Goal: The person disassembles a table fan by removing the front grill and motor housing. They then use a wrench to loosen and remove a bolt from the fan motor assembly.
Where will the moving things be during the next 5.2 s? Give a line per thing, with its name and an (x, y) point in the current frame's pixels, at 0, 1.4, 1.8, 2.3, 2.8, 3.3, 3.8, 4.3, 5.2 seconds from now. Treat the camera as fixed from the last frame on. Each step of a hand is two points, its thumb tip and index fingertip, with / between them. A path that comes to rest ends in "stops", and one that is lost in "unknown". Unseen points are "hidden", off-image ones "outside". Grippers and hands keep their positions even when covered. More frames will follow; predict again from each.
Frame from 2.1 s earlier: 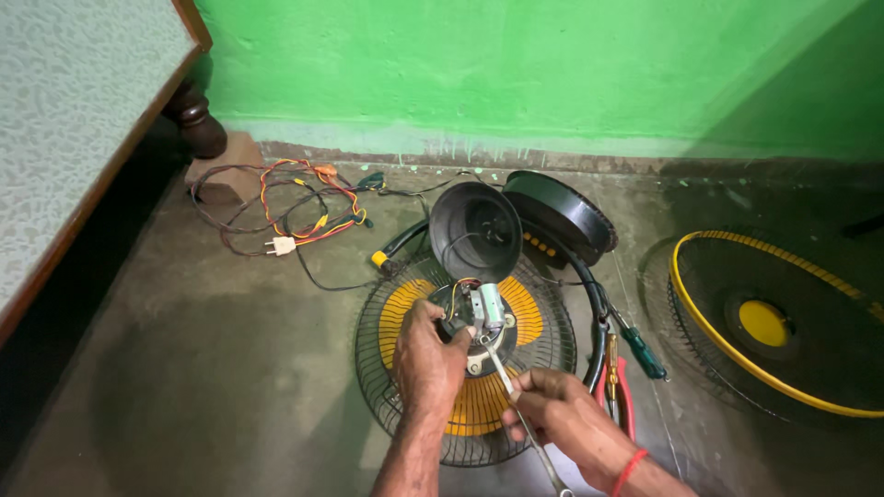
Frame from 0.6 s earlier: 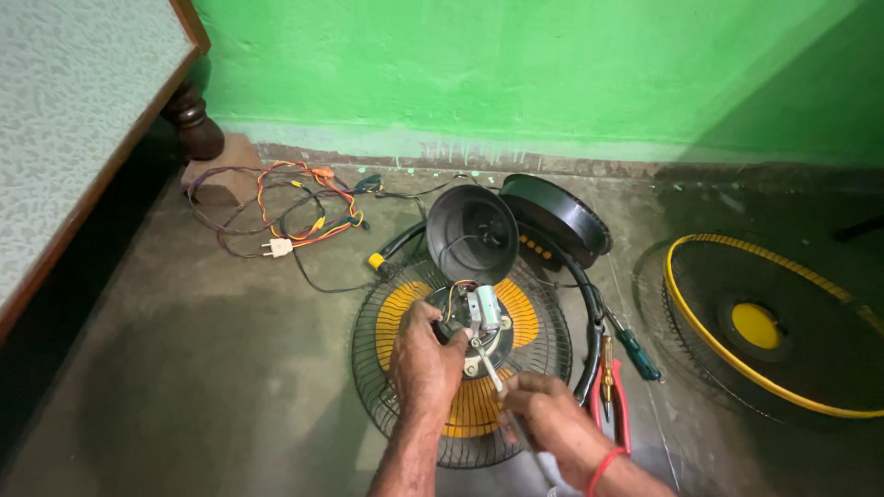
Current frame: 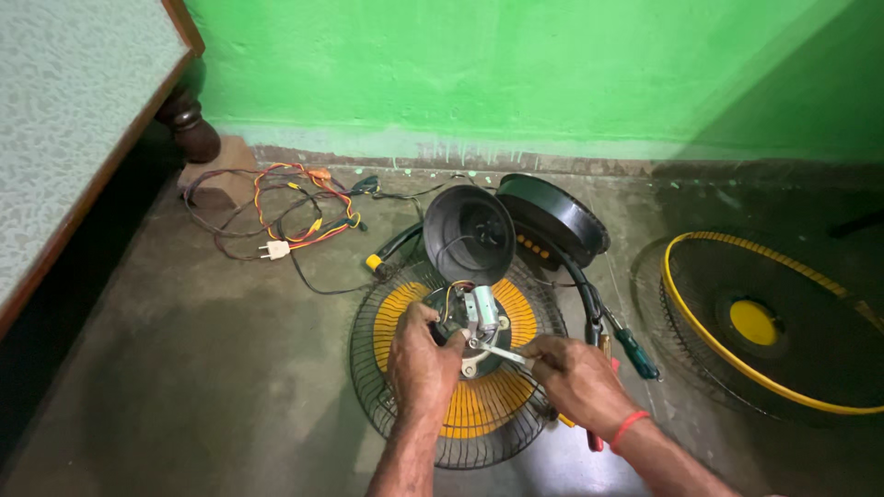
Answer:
silver ring wrench: (547, 367) (539, 382) (535, 409) (525, 415) (502, 423) (488, 423) (504, 420) (543, 373) (526, 409)
right hand: (534, 365)/(527, 356) (530, 376)/(524, 369) (521, 390)/(516, 395) (507, 388)/(504, 397) (494, 399)/(490, 401) (486, 395)/(481, 397) (494, 397)/(491, 405) (534, 369)/(531, 362) (509, 389)/(507, 398)

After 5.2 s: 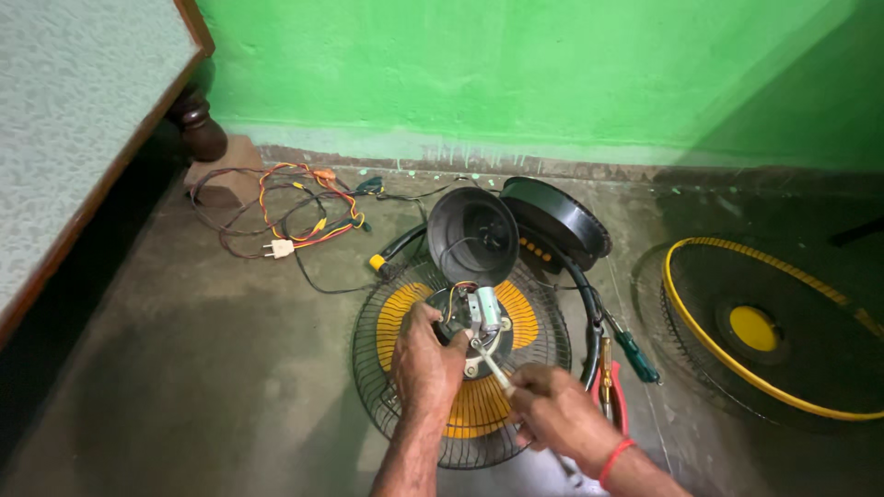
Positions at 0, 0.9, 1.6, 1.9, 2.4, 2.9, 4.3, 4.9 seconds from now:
silver ring wrench: (528, 411) (548, 360) (522, 417) (497, 425) (475, 421) (490, 424) (465, 421) (521, 416)
right hand: (511, 391)/(509, 401) (542, 356)/(532, 348) (512, 399)/(507, 404) (492, 404)/(494, 409) (476, 401)/(473, 403) (488, 404)/(486, 408) (469, 402)/(465, 402) (506, 395)/(498, 400)

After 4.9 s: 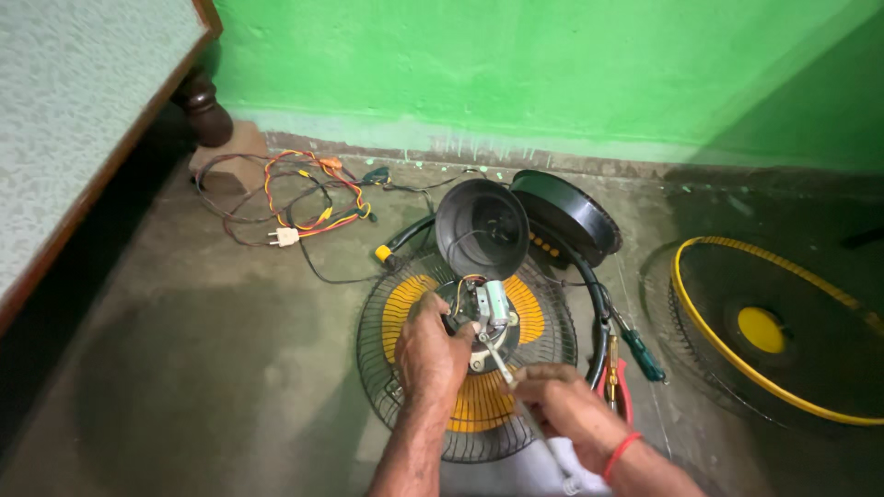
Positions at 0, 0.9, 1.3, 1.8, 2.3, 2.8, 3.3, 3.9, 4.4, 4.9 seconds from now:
silver ring wrench: (528, 411) (505, 420) (478, 418) (512, 417) (545, 384) (498, 419) (490, 417) (548, 379) (530, 395) (514, 395)
left hand: (476, 328)/(445, 307) (476, 329)/(445, 312) (476, 331)/(446, 313) (477, 328)/(445, 310) (474, 330)/(445, 310) (475, 330)/(446, 312) (475, 330)/(446, 310) (475, 328)/(444, 308) (479, 342)/(474, 328) (471, 336)/(473, 339)
right hand: (513, 390)/(505, 395) (501, 398)/(500, 401) (481, 397)/(474, 396) (498, 394)/(506, 408) (532, 377)/(531, 385) (494, 393)/(494, 404) (488, 396)/(485, 403) (535, 370)/(530, 382) (524, 382)/(520, 385) (512, 382)/(504, 383)

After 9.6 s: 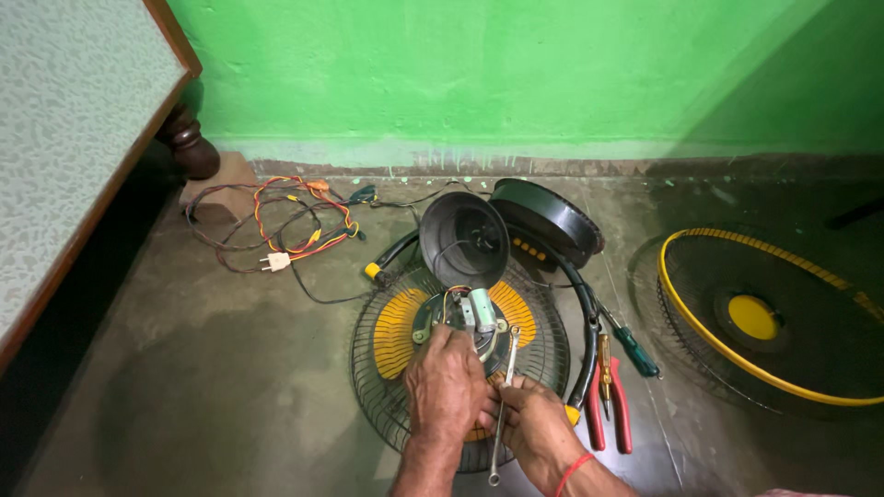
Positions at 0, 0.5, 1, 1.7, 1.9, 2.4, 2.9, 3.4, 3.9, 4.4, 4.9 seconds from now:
left hand: (468, 351)/(468, 346) (470, 348)/(468, 343) (470, 346)/(469, 342) (480, 356)/(470, 328) (477, 348)/(470, 333) (475, 353)/(470, 337) (470, 340)/(467, 341) (475, 347)/(466, 339) (482, 353)/(467, 345) (472, 345)/(467, 341) (476, 351)/(469, 335)

